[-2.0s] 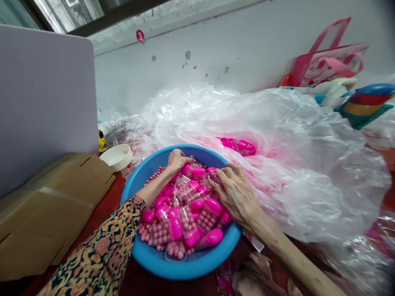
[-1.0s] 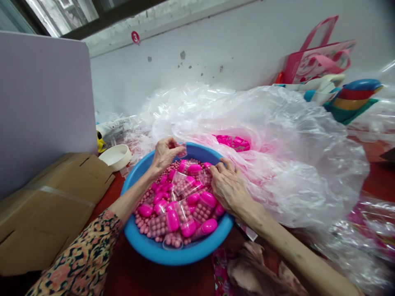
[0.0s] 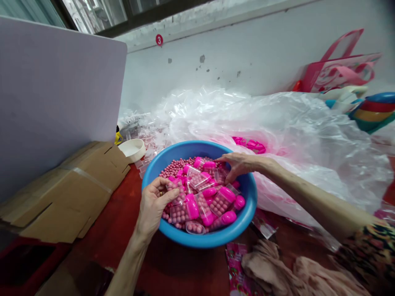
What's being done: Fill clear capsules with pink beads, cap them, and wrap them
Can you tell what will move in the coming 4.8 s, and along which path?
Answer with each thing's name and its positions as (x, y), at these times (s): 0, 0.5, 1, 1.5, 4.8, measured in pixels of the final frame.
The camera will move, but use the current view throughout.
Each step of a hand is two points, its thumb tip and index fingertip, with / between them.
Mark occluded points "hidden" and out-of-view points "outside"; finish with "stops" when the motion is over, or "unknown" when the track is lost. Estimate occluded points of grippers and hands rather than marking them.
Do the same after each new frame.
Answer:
clear open capsule with pink beads: (175, 188) (174, 191) (174, 192) (173, 191) (180, 198)
left hand: (178, 190)/(171, 188) (179, 190)/(172, 189) (179, 190)/(172, 189) (179, 190)/(172, 190) (184, 196)/(176, 192)
right hand: (222, 178)/(218, 166) (217, 181)/(222, 169) (217, 180)/(218, 166) (195, 166)/(198, 164) unknown

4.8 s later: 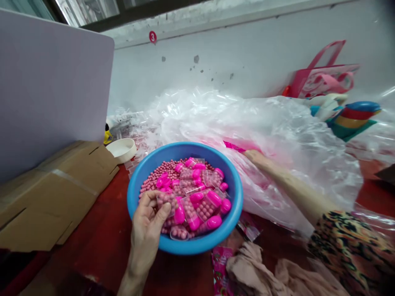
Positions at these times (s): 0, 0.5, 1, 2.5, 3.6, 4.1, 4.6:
clear open capsule with pink beads: (165, 203) (167, 207) outside outside (153, 183) (149, 183) (177, 273)
pink cap with loop handle: hidden (248, 141) (257, 256) (233, 285) hidden hidden (259, 290)
left hand: (169, 201)/(162, 196) (172, 208)/(164, 202) outside outside/(204, 295) (155, 172)/(156, 173) (154, 181)/(150, 175) (187, 290)/(182, 266)

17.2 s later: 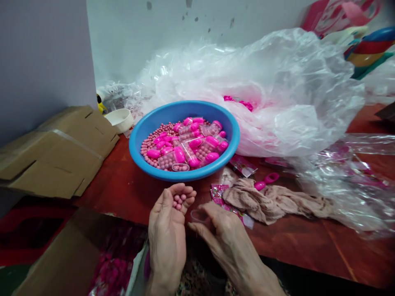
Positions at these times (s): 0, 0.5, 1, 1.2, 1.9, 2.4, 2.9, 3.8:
clear open capsule with pink beads: (199, 217) (192, 219) hidden hidden hidden (207, 206) (204, 208) (197, 209)
handful of pink beads: (179, 201) (181, 212) (183, 220) (182, 223) (176, 225) hidden hidden hidden
left hand: (169, 188)/(183, 189) (165, 201)/(184, 201) (165, 199)/(181, 197) (163, 198)/(179, 196) (165, 191)/(176, 195) (167, 193)/(170, 193) (188, 178)/(188, 183) (202, 208)/(201, 208)
right hand: (197, 223)/(195, 220) (193, 226)/(186, 216) unknown

